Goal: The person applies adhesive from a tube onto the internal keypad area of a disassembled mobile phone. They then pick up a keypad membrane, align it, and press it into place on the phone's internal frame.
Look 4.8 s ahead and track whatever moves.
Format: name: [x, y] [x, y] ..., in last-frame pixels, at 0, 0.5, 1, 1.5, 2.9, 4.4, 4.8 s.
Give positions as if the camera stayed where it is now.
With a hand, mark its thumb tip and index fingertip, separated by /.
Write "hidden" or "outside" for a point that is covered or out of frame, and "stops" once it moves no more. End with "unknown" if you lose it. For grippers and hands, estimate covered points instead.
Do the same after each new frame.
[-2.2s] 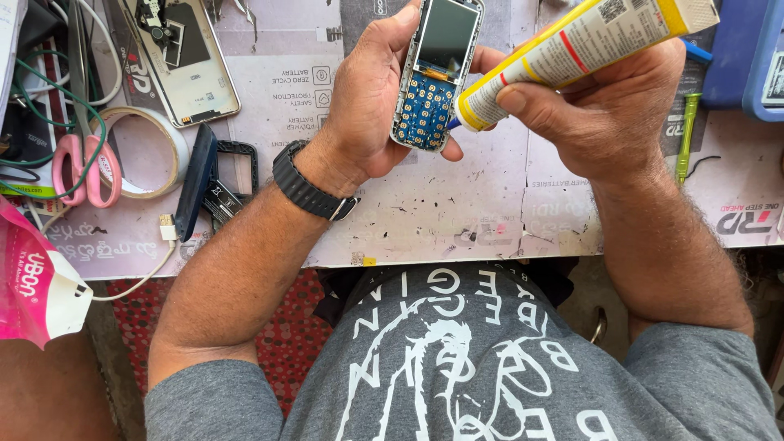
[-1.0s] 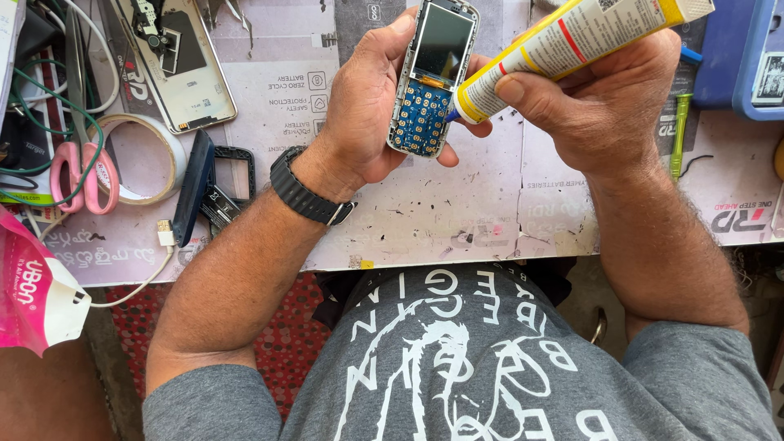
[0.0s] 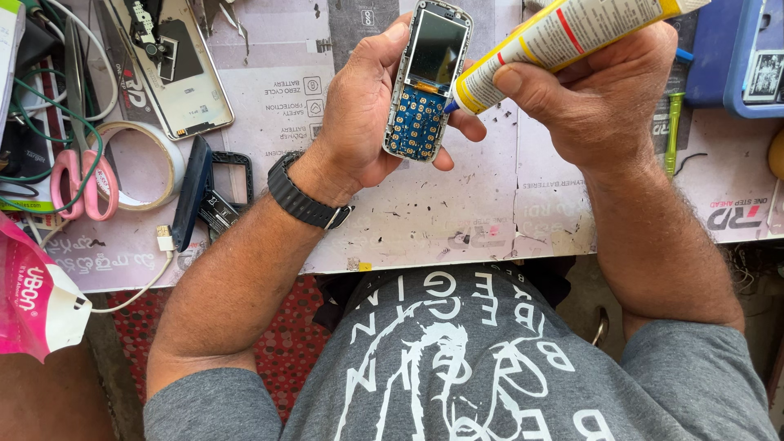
disassembled keypad phone: [428, 81] [426, 85] [425, 84] [396, 128] [441, 229] stops
yellow adhesive tube: [573, 36] [577, 25] [579, 20] [731, 53] [747, 63] outside outside
small white tube cap with pin: hidden hidden hidden [615, 191] hidden [717, 92] [695, 93]
left hand: [389, 30]/[456, 24] [390, 33]/[455, 24] [393, 34]/[457, 29] outside/[413, 18] [574, 162]/[564, 167] [606, 57]/[588, 39] [596, 61]/[578, 42]
right hand: [504, 75]/[524, 46] [506, 65]/[525, 37] [512, 59]/[532, 38] outside/[752, 31] outside outside outside

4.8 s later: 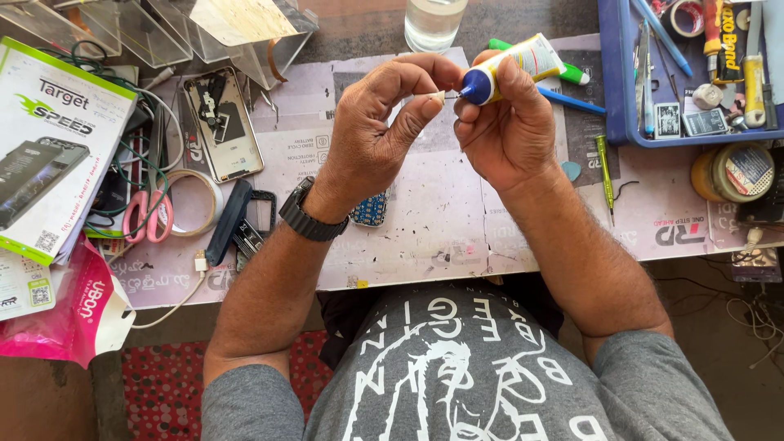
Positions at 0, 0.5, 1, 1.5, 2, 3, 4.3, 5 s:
yellow adhesive tube: [516, 67] [516, 69] [540, 66] [544, 64] [533, 61] [533, 64] [544, 82] [495, 91]
small white tube cap with pin: [437, 97] [438, 98] [434, 99] [437, 98] [444, 100] [443, 101] hidden [463, 117]
left hand: [441, 105]/[438, 101] [440, 106]/[440, 105] [439, 105]/[429, 108] [432, 101]/[434, 106] [440, 105]/[442, 103] [438, 107]/[443, 104] [451, 111]/[447, 122] [469, 133]/[453, 113]
right hand: [515, 62]/[484, 65] [517, 64]/[486, 67] [515, 75]/[502, 58] [530, 69]/[509, 59] [525, 65]/[503, 58] [527, 67]/[503, 58] [482, 107]/[501, 72] [501, 93]/[494, 88]

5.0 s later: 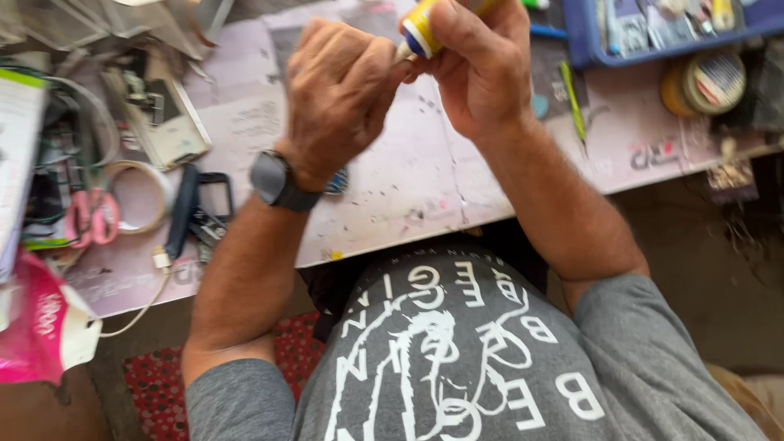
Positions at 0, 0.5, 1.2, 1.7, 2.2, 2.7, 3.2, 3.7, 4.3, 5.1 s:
disassembled keypad phone: [338, 179] [338, 179] [338, 179] [340, 138] [328, 113] [334, 115] [333, 112] [333, 111] [334, 108] [325, 96]
yellow adhesive tube: [439, 18] [506, 62] [500, 56] stops
small white tube cap with pin: [402, 53] hidden hidden hidden [567, 95] stops
right hand: [444, 19]/[438, 15] [513, 98]/[547, 68] [328, 114]/[263, 127] [373, 115]/[278, 76] [379, 183]/[323, 101] [377, 156]/[340, 61] [380, 170]/[327, 85] [367, 154]/[327, 56] [368, 156]/[320, 60] [505, 99]/[502, 73]

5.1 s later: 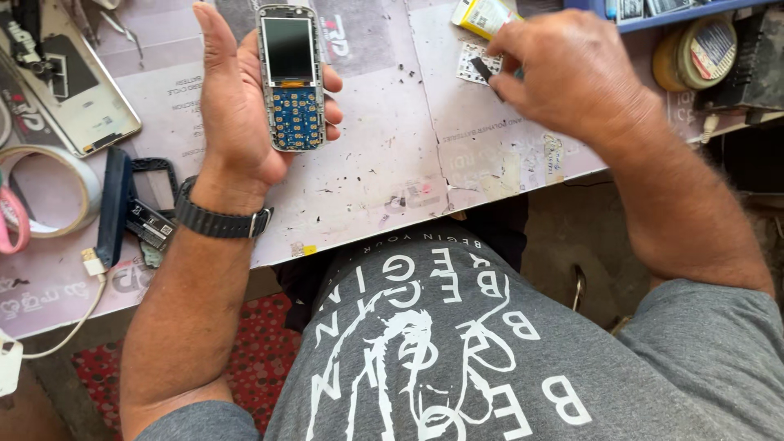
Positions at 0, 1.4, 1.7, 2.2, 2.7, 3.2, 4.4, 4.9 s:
disassembled keypad phone: [292, 80] [293, 86] [297, 85] [290, 74] [300, 62] [314, 59] [313, 57] [309, 55]
white keypad membrane: [477, 64] [446, 72] [356, 87] [327, 64] [324, 73] [326, 52] [315, 40] [316, 42]
left hand: [191, 26]/[305, 43] [281, 48]/[304, 49] [303, 67]/[308, 49] [239, 42]/[306, 47] [263, 53]/[299, 28] [272, 41]/[323, 32] [278, 53]/[309, 23] [282, 58]/[300, 20]
right hand: [496, 82]/[494, 52] [451, 83]/[454, 64] [362, 91]/[395, 93] [359, 67]/[356, 37] [358, 65]/[357, 54] [371, 37]/[367, 32] [368, 77]/[352, 79] [365, 77]/[352, 79]

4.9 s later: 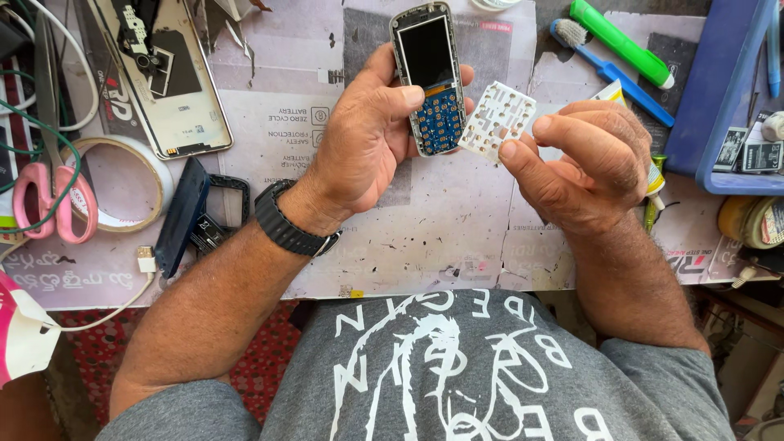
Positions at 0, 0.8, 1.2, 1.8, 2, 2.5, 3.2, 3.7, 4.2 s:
disassembled keypad phone: [430, 81] [439, 89] [442, 94] [442, 98] [443, 99] [443, 100] [440, 101] stops
white keypad membrane: [496, 123] [468, 146] [458, 143] [456, 144] [456, 145] [454, 144] [452, 145] [450, 165] [459, 144]
left hand: [409, 86]/[435, 38] [409, 130]/[446, 50] [415, 145]/[449, 57] [421, 139]/[451, 66] [420, 142]/[452, 67] [422, 143]/[454, 69] [418, 139]/[451, 68] stops
right hand: [497, 138]/[497, 151] [493, 144]/[508, 111] [485, 138]/[516, 107] [483, 136]/[515, 107] [485, 137]/[515, 107] [483, 136]/[514, 107] [481, 137]/[512, 108] [476, 158]/[508, 124] [488, 136]/[520, 108]

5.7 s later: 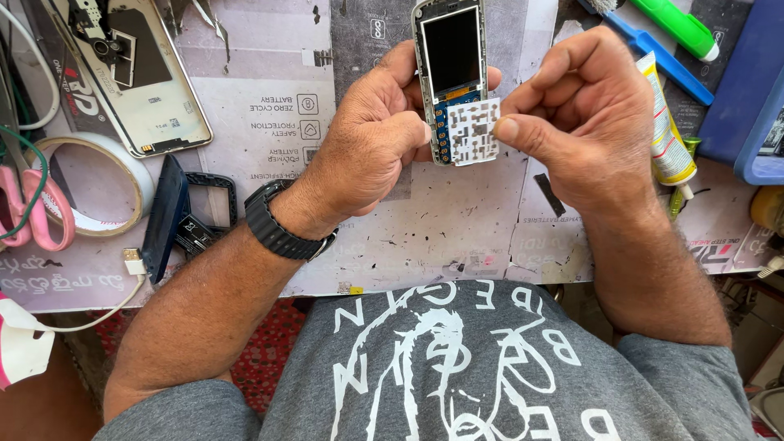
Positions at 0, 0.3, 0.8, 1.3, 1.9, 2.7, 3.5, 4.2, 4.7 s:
white keypad membrane: [473, 131] [467, 133] [462, 136] [460, 137] [460, 135] [458, 137] [458, 134] [454, 134] [442, 137]
left hand: [424, 132]/[465, 46] [429, 134]/[466, 47] [437, 129]/[468, 55] [435, 134]/[469, 58] [435, 135]/[467, 54] [433, 136]/[465, 52] [433, 139]/[465, 53] [442, 132]/[460, 54] [437, 130]/[456, 55]
right hand: [506, 120]/[547, 84] [498, 124]/[540, 92] [493, 124]/[535, 92] [489, 125]/[530, 89] [488, 123]/[531, 91] [487, 123]/[529, 91] [485, 122]/[526, 91] [479, 126]/[524, 94] [448, 158]/[484, 160]

